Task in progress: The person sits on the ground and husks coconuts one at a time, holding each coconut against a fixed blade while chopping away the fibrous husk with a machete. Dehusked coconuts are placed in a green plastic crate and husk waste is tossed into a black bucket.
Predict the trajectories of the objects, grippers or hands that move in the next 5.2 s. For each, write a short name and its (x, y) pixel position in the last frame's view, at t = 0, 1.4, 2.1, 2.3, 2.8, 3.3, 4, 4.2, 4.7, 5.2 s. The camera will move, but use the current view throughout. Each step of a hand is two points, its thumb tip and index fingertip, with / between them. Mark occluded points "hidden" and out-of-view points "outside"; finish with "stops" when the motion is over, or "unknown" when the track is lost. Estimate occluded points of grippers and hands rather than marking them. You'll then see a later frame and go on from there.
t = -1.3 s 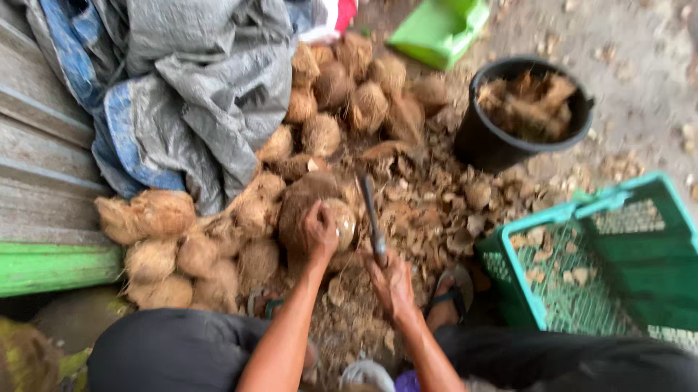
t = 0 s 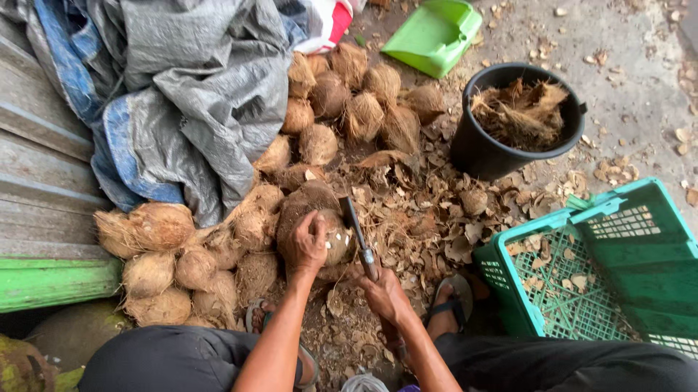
left hand: (320, 218)/(315, 212) (322, 214)/(309, 218) (326, 217)/(319, 220) (327, 217)/(319, 221) (328, 221)/(320, 217) (320, 220)/(312, 215) (316, 221)/(300, 203) (323, 221)/(312, 216) (314, 216)/(313, 218) (301, 221)/(306, 225)
right hand: (358, 277)/(362, 286) (364, 267)/(372, 282) (358, 278)/(364, 286) (363, 275)/(362, 285) (362, 269)/(369, 284) (366, 282)/(372, 291) (369, 262)/(381, 274) (364, 264)/(380, 279) (358, 273)/(359, 285) (362, 269)/(366, 283)

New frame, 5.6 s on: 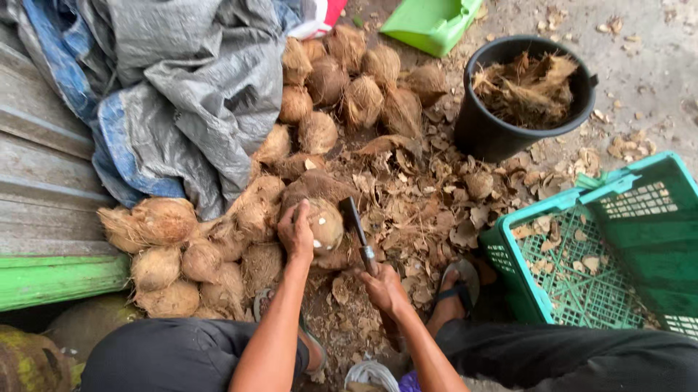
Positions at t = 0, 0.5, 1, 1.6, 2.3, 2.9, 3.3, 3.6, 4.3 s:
left hand: (302, 201)/(305, 205) (328, 197)/(325, 197) (318, 190)/(326, 208) (322, 190)/(326, 204) (327, 192)/(328, 198) (315, 201)/(319, 200) (324, 200)/(320, 203) (320, 203)/(317, 201) (324, 203)/(311, 202)
right hand: (360, 273)/(371, 285) (361, 259)/(371, 275) (362, 253)/(365, 266) (360, 246)/(371, 265) (358, 247)/(365, 259) (369, 262)/(377, 270) (356, 266)/(364, 272) (364, 252)/(371, 264) (370, 253)/(378, 265)

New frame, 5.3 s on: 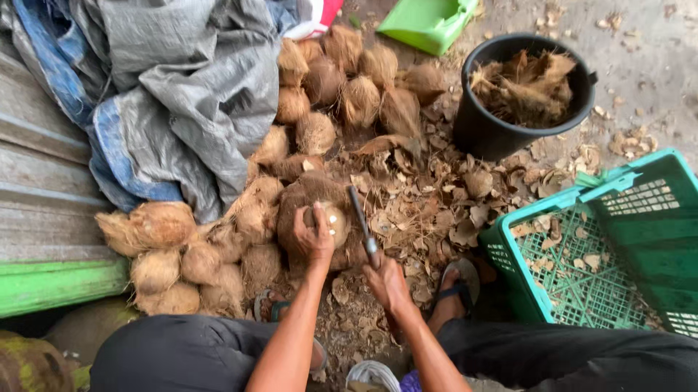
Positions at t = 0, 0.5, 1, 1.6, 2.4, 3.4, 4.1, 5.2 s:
left hand: (317, 206)/(316, 212) (315, 205)/(314, 211) (317, 207)/(314, 211) (310, 203)/(312, 210) (319, 205)/(305, 203) (316, 201)/(319, 209) (315, 202)/(318, 204) (313, 214)/(315, 213)
right hand: (364, 263)/(369, 263) (364, 266)/(370, 271) (362, 271)/(371, 276) (369, 269)/(375, 274) (368, 257)/(375, 259) (353, 255)/(366, 270) (356, 261)/(352, 248) (356, 270)/(368, 272)

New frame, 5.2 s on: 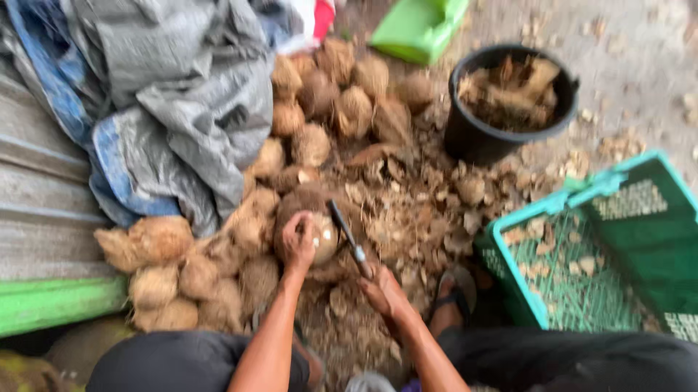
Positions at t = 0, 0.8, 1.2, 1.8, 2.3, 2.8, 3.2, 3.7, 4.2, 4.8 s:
left hand: (311, 225)/(314, 225) (303, 217)/(302, 211) (312, 209)/(318, 218) (313, 212)/(306, 215) (319, 227)/(303, 215) (315, 215)/(318, 218) stops
right hand: (355, 281)/(367, 282) (366, 265)/(372, 271) (360, 275)/(364, 283) (363, 280)/(374, 291) (397, 258)/(399, 267) (359, 272)/(368, 284) (356, 275)/(362, 283) (359, 274)/(365, 281) (356, 268)/(360, 280) (355, 272)/(356, 279)

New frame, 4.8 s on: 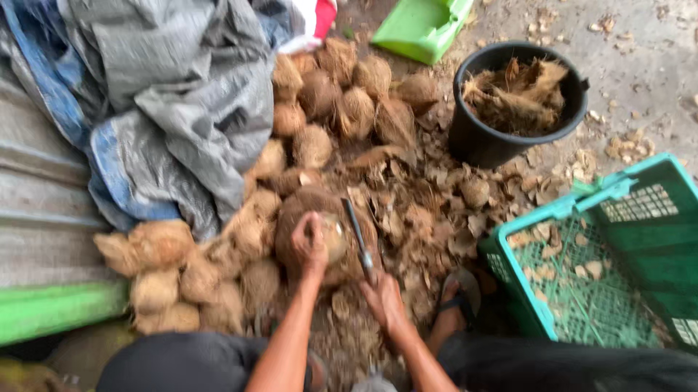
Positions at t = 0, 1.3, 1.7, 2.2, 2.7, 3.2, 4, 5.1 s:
left hand: (312, 220)/(317, 221) (315, 219)/(313, 218) (306, 205)/(306, 204) (305, 211)/(306, 214) (301, 205)/(304, 214) (310, 216)/(298, 222) (314, 216)/(303, 221) (540, 281)/(537, 240)
right hand: (356, 280)/(357, 287) (355, 278)/(360, 284) (344, 254)/(347, 261) (349, 262)/(352, 269) (361, 284)/(372, 288) (371, 263)/(376, 275) (359, 277)/(370, 281) (359, 276)/(369, 287)

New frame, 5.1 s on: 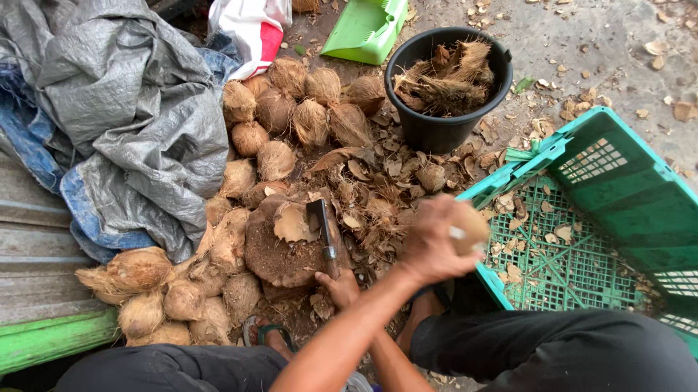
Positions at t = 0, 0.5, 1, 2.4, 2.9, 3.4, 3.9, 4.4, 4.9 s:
left hand: (475, 252)/(464, 210) (507, 270)/(520, 228) (300, 137)/(294, 132) (179, 228)/(142, 221) (274, 273)/(239, 230) (238, 229)/(247, 235) (241, 231)/(249, 234) (242, 231)/(247, 233) (265, 245)/(232, 224)
right hand: (316, 274)/(327, 283) (316, 267)/(326, 277) (308, 266)/(316, 279) (271, 277)/(278, 282) (334, 243)/(340, 255) (287, 272)/(295, 281) (296, 280)/(306, 294) (296, 272)/(305, 285) (313, 287)/(323, 291)

